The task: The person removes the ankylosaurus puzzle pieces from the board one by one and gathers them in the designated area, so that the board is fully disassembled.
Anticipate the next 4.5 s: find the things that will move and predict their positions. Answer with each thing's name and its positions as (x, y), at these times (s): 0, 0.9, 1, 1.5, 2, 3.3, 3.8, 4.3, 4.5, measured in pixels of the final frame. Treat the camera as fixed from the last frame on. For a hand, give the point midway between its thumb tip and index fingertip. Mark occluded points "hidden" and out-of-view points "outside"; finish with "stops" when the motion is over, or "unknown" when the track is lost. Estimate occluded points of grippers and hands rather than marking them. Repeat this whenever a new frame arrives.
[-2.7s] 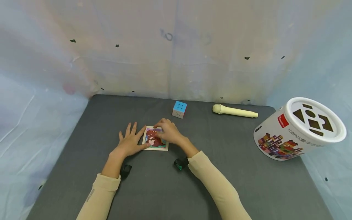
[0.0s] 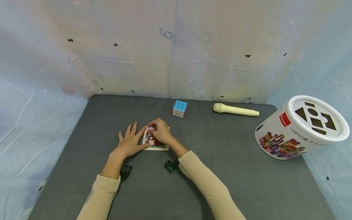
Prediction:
pink and red corner puzzle piece: (150, 131) (151, 130) (152, 130) (156, 127) (172, 126) (175, 129) stops
right hand: (146, 129) (146, 128) (147, 128) (153, 124) (168, 124) (170, 129) stops

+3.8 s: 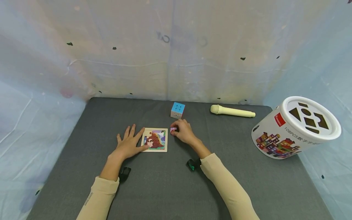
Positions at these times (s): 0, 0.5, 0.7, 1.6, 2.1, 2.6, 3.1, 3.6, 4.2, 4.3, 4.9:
right hand: (168, 131) (168, 131) (168, 131) (155, 132) (148, 136) (148, 135) (148, 135) (148, 133) stops

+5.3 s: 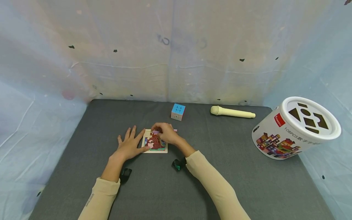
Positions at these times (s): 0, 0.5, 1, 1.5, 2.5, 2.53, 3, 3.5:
pink and red edge puzzle piece: (156, 133) (167, 129) (186, 130) (186, 132) stops
right hand: (151, 133) (162, 128) (181, 129) (181, 131) stops

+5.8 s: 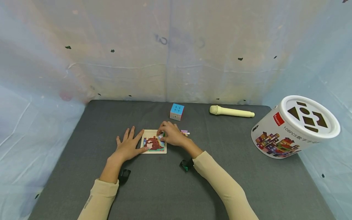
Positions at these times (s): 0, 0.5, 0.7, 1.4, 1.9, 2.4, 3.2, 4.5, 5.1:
purple, white and green corner puzzle piece: (162, 135) (161, 134) (161, 134) (163, 131) (187, 130) (193, 132) stops
right hand: (155, 139) (155, 136) (155, 136) (158, 131) (182, 128) (189, 131) stops

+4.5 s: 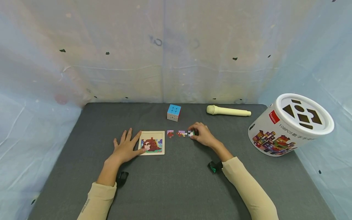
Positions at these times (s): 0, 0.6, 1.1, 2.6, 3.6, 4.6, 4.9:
right hand: (186, 134) (186, 134) (186, 134) (143, 139) stops

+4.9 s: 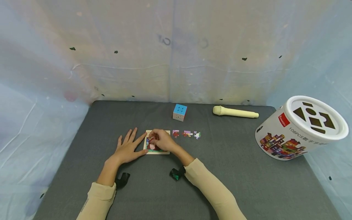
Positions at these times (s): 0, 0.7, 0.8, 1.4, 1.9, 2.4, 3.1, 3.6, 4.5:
blue and red edge puzzle piece: (150, 141) (151, 140) (151, 139) (164, 133) (175, 141) stops
right hand: (147, 140) (147, 138) (148, 137) (161, 131) (173, 140) (173, 142) stops

